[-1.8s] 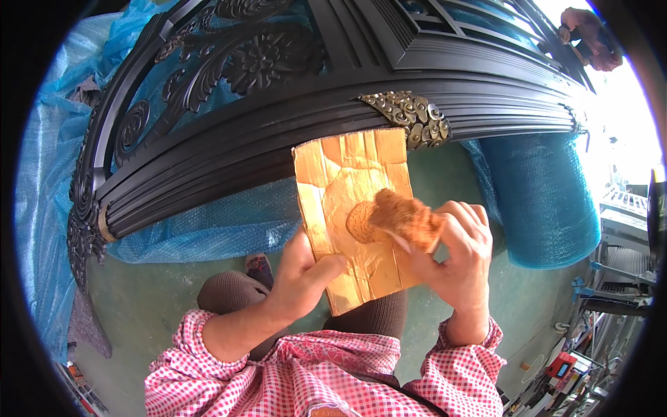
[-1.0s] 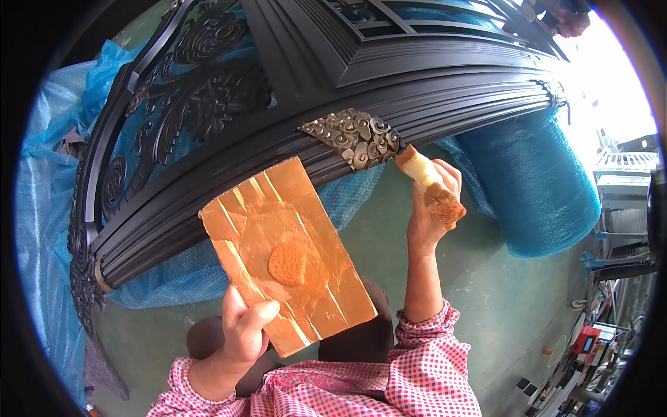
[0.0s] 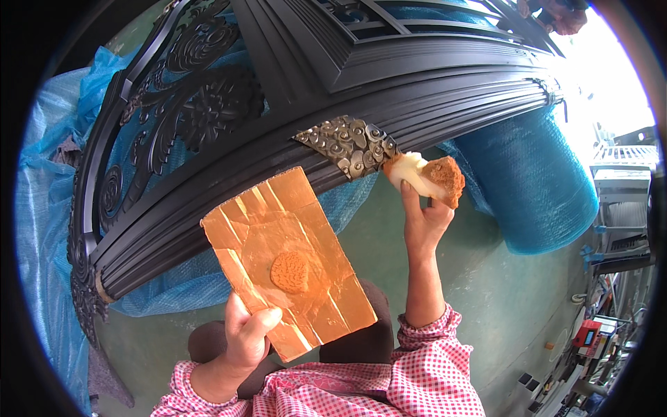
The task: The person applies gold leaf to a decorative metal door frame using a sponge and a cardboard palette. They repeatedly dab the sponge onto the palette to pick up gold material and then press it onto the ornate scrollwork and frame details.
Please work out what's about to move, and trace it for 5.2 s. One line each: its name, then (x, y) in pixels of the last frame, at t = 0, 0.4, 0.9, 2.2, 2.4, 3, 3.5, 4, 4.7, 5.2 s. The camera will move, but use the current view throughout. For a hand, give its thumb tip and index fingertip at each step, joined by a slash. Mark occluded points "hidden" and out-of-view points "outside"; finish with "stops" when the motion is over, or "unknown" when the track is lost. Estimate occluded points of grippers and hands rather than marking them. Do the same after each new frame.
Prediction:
gold-coated cardboard palette: (288, 260) (289, 258) (289, 256) (286, 258) (289, 260) (280, 264) (284, 263) (282, 265) (267, 260) (262, 259)
gold-stained sponge: (425, 177) (426, 174) (428, 157) (425, 108) (410, 105) (429, 137) (395, 146) (352, 121) (316, 108) (312, 108)
left hand: (273, 314)/(267, 264) (273, 310)/(268, 265) (274, 307)/(272, 264) (269, 312)/(272, 271) (270, 315)/(275, 273) (264, 318)/(273, 280) (267, 315)/(272, 275) (266, 318)/(271, 282) (256, 313)/(258, 274) (251, 313)/(252, 274)
right hand: (405, 183)/(418, 173) (406, 182)/(418, 167) (408, 177)/(417, 159) (417, 133)/(416, 125) (410, 131)/(411, 123) (418, 162)/(423, 143) (396, 162)/(398, 139) (374, 137)/(387, 128) (337, 125)/(354, 115) (334, 121)/(348, 111)

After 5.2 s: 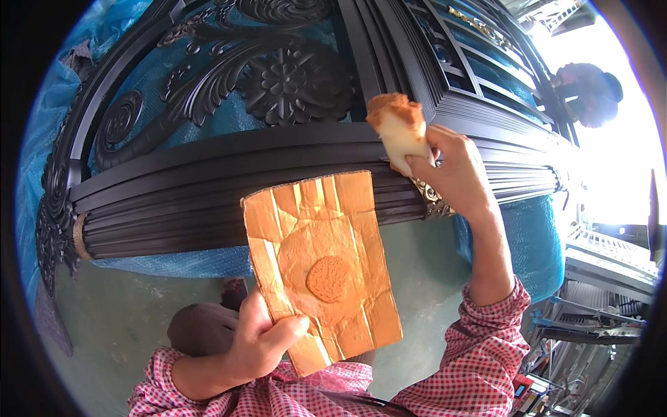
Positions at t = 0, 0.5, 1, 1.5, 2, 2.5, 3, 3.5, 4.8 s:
gold-stained sponge: (401, 132) (458, 216) (457, 243) (438, 249) (453, 228) (490, 196) (503, 186) (487, 167) (433, 127)
left hand: (300, 322)/(302, 280) (305, 319)/(309, 275) (308, 320)/(307, 269) (307, 321)/(304, 268) (308, 322)/(308, 268) (307, 319)/(307, 276) stops
right hand: (420, 156)/(431, 151) (455, 225)/(462, 207) (439, 232)/(455, 219) (424, 239)/(444, 229) (437, 229)/(457, 218) (478, 210)/(484, 190) (488, 205)/(490, 191) (477, 194)/(479, 180) (434, 155)/(444, 148)

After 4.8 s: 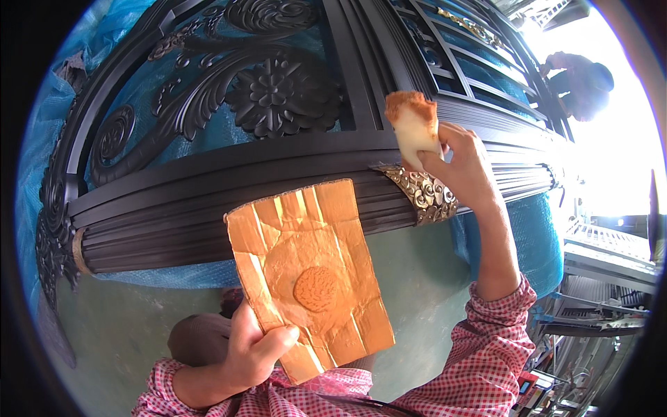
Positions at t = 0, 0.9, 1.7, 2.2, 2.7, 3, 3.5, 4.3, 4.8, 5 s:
gold-coated cardboard palette: (310, 276) (290, 270) (228, 278) (265, 268) (301, 268) (292, 260) (301, 259) (314, 256) (350, 255) (364, 257)
gold-stained sponge: (415, 129) (416, 137) (422, 158) (454, 221) (422, 161) (449, 142) (437, 147) (440, 260) (448, 255) (443, 262)
left hand: (291, 329)/(292, 288) (283, 330)/(287, 303) (209, 371)/(189, 299) (244, 374)/(213, 276) (291, 377)/(260, 284) (283, 366)/(254, 278) (291, 367)/(257, 274) (308, 368)/(273, 255) (361, 357)/(308, 250) (385, 354)/(322, 246)
right hand: (417, 158)/(428, 151) (422, 163)/(437, 162) (435, 184)/(442, 174) (450, 232)/(459, 214) (436, 187)/(444, 179) (453, 167)/(463, 165) (448, 173)/(457, 168) (431, 257)/(445, 245) (431, 246)/(444, 242) (424, 251)/(436, 247)

